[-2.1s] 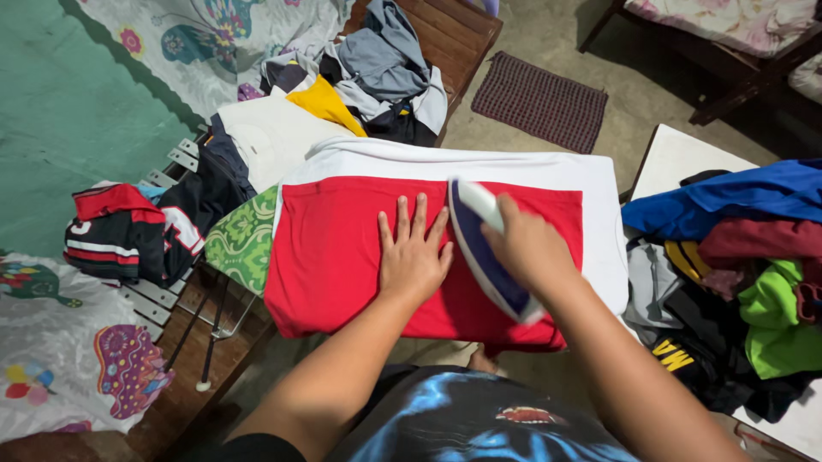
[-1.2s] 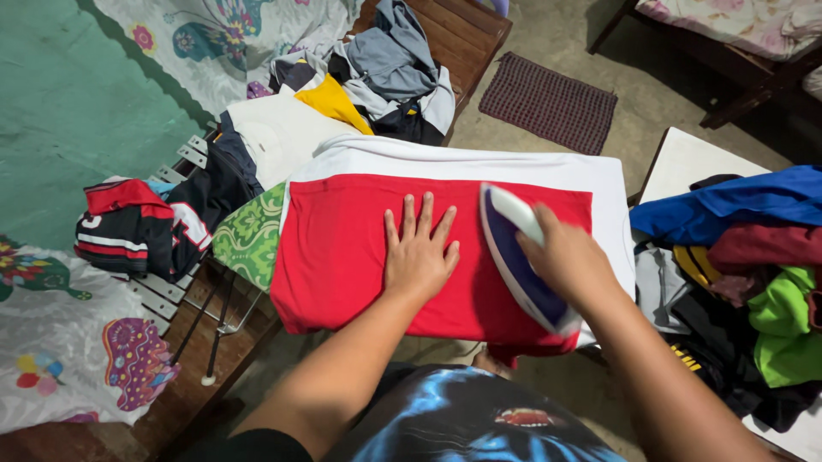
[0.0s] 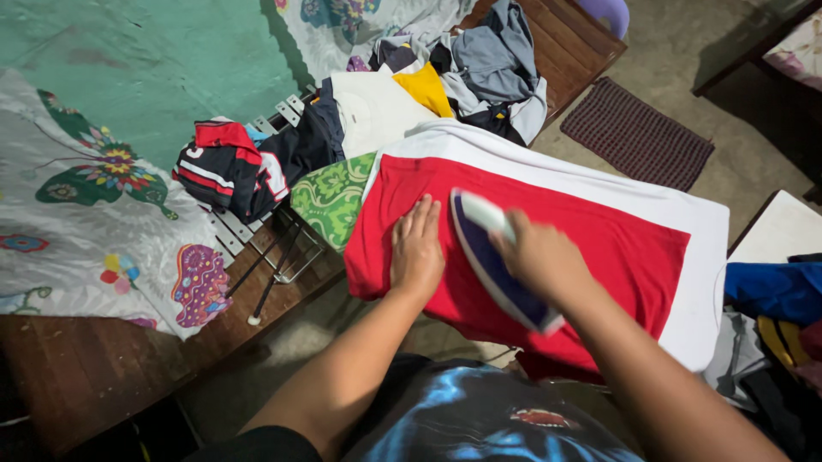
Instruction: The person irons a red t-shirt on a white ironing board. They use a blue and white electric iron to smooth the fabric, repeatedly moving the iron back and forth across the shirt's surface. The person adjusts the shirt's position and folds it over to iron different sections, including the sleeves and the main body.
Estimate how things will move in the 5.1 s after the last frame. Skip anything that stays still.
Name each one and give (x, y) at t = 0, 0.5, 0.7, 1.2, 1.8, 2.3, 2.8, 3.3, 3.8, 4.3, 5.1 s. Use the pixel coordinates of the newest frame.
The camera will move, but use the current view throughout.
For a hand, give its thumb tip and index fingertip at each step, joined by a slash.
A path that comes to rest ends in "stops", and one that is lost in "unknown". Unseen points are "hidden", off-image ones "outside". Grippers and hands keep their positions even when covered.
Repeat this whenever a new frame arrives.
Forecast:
purple and white electric iron: (503, 261) (490, 295) (475, 241) (489, 268) (551, 282) (623, 320) (650, 318) (778, 354) (710, 306) (723, 264) (723, 264)
red t-shirt: (507, 263) (507, 263) (507, 263) (507, 263) (507, 263) (507, 263) (507, 263) (512, 271) (477, 266) (466, 335) (536, 311)
left hand: (433, 240)/(435, 203) (428, 230)/(423, 202) (422, 234)/(424, 201) (432, 236)/(429, 206) (495, 246)/(493, 208) (511, 251)/(508, 211) (535, 246)/(533, 209) (612, 259)/(610, 250) (530, 257)/(513, 244) (479, 312)/(499, 305) (426, 167)/(434, 166)
right hand: (492, 235)/(512, 216) (480, 278)/(500, 252) (462, 213)/(487, 201) (480, 244)/(504, 229) (540, 252)/(565, 242) (609, 294)/(637, 285) (632, 279)/(655, 272) (759, 315)/(774, 310) (685, 260)/(709, 243) (479, 288)/(462, 261) (692, 304)/(690, 293)

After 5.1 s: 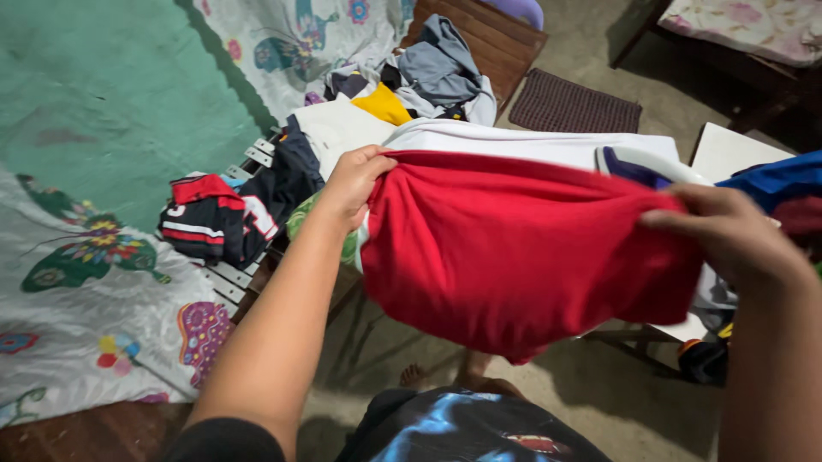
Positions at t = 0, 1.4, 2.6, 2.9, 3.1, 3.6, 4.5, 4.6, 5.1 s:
purple and white electric iron: (649, 173) (649, 173) outside outside outside outside outside stops
red t-shirt: (520, 250) (508, 214) (526, 213) (550, 212) (543, 214) (522, 218) (525, 189) (522, 190) (520, 198)
left hand: (394, 160)/(402, 158) (425, 157)/(421, 144) (639, 279)/(632, 278) (688, 268)/(699, 262) (669, 213)/(684, 202) (666, 160)/(668, 154) (640, 295)/(634, 298) (637, 297)/(637, 298) (644, 316)/(642, 318)
right hand: (652, 220)/(649, 215) (651, 176)/(672, 155) (776, 235)/(793, 234) (782, 239)/(806, 238) (782, 244)/(806, 248) (776, 253)/(800, 261) (767, 256)/(788, 264) (769, 256)/(790, 265) (773, 260)/(796, 267)

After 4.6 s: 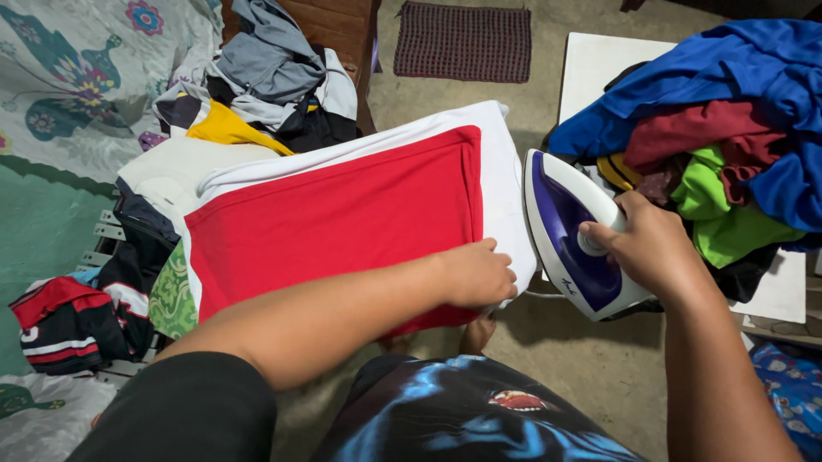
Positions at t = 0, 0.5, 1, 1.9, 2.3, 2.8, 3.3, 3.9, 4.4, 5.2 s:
purple and white electric iron: (582, 235) (587, 236) (584, 233) (586, 241) (589, 246) (594, 241) (584, 240) (505, 264) (473, 251) (408, 292)
red t-shirt: (339, 231) (347, 235) (346, 255) (342, 233) (340, 231) (350, 243) (351, 252) (344, 270) stops
left hand: (491, 299)/(495, 297) (507, 312)/(509, 312) (486, 213)/(491, 194) (510, 276)/(522, 272) (512, 311)/(512, 310) (491, 224)/(508, 214) (496, 175)/(498, 165) (405, 215)/(398, 189) (335, 224)/(313, 187) (331, 225)/(310, 188)
right hand: (583, 229)/(612, 226) (588, 232)/(618, 227) (585, 229)/(619, 228) (588, 235)/(621, 232) (589, 242)/(621, 236) (597, 236)/(630, 231) (587, 234)/(626, 227) (502, 260)/(537, 254) (464, 238)/(491, 238) (388, 278)/(421, 265)

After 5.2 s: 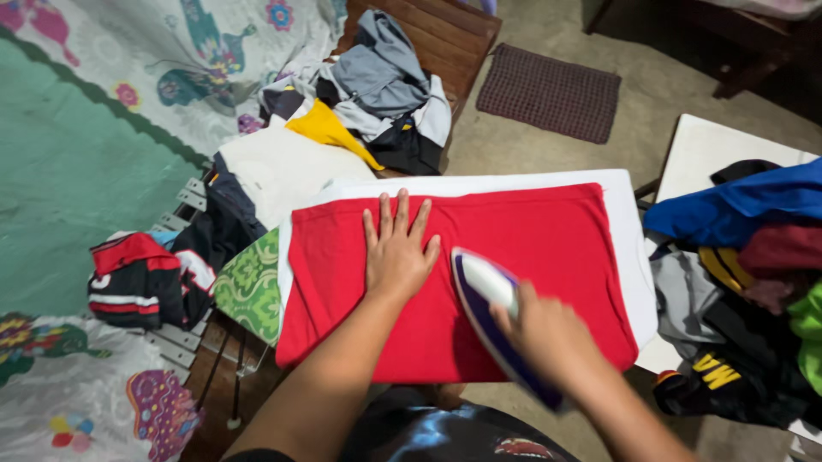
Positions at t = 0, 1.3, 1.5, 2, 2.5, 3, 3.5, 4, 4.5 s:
purple and white electric iron: (509, 326) (418, 341) (405, 275) (398, 338) (382, 319) (378, 276) (450, 316) (455, 344) (445, 288)
left hand: (436, 238)/(425, 197) (355, 289)/(333, 252) (349, 288)/(330, 251) (333, 284)/(320, 253) (331, 282)/(321, 254) (330, 284)/(320, 255) (397, 265)/(388, 228) (401, 267)/(390, 229) (405, 263)/(397, 226)
right hand: (494, 307)/(524, 302) (406, 328)/(438, 313) (384, 247)/(416, 243) (382, 322)/(415, 306) (365, 304)/(396, 285) (355, 247)/(388, 245) (437, 288)/(469, 287) (444, 319)/(477, 319) (438, 255)/(466, 264)

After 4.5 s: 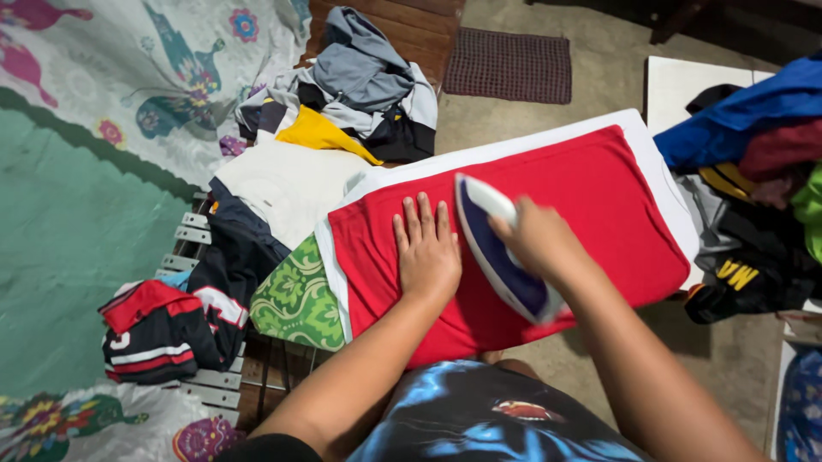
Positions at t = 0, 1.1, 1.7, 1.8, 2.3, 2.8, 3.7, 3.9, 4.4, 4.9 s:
purple and white electric iron: (505, 248) (627, 252) (641, 278) (647, 255) (662, 245) (636, 211) (567, 279) (525, 240) (490, 298) (455, 256)
left hand: (454, 236)/(440, 202) (539, 213)/(524, 173) (540, 211)/(525, 171) (540, 211)/(525, 171) (540, 212)/(525, 172) (540, 212)/(525, 172) (445, 241)/(419, 204) (428, 250)/(401, 213) (409, 251)/(387, 219) (401, 254)/(388, 223)
right hand: (493, 218)/(518, 222) (620, 225)/(646, 231) (632, 250)/(659, 251) (640, 228)/(662, 242) (653, 214)/(674, 229) (628, 183)/(651, 196) (551, 260)/(575, 248) (505, 217)/(526, 213) (476, 284)/(499, 265) (434, 233)/(461, 222)

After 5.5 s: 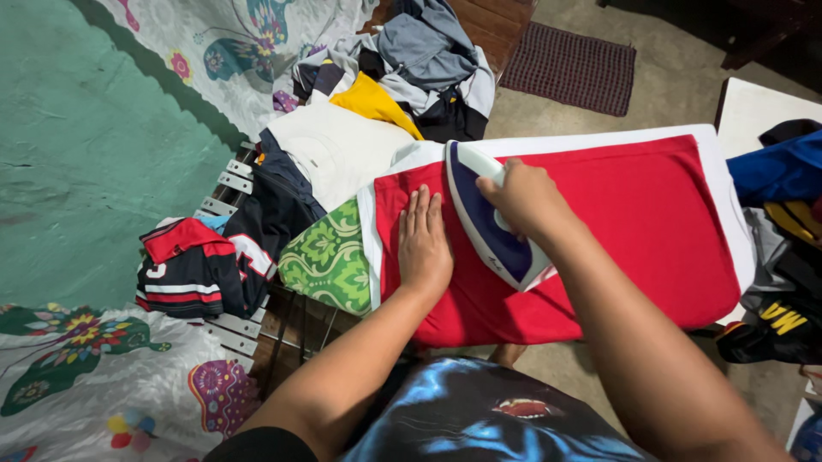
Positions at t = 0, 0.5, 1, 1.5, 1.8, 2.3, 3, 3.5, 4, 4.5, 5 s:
purple and white electric iron: (496, 216) (579, 261) (646, 274) (697, 192) (742, 253) (781, 190) outside (760, 189) (792, 169) stops
red t-shirt: (563, 237) (563, 237) (563, 237) (563, 237) (563, 237) (563, 237) (576, 256) (581, 265) (591, 262) (670, 251) (577, 262)
left hand: (438, 225)/(435, 194) (510, 211)/(515, 176) (529, 221)/(527, 181) (552, 222)/(548, 181) (607, 217)/(609, 175) (615, 218)/(617, 176) (606, 187)/(594, 183) (638, 213)/(638, 203) (525, 242)/(501, 219) (440, 168)/(446, 152) (482, 175)/(471, 164)
right hand: (483, 183)/(507, 192) (551, 241)/(580, 243) (604, 263)/(631, 267) (640, 168)/(661, 178) (669, 244)/(694, 253) (691, 176)/(709, 192) (783, 201)/(796, 210) (653, 165)/(673, 130) (686, 197)/(675, 189) outside (760, 276)/(797, 262)

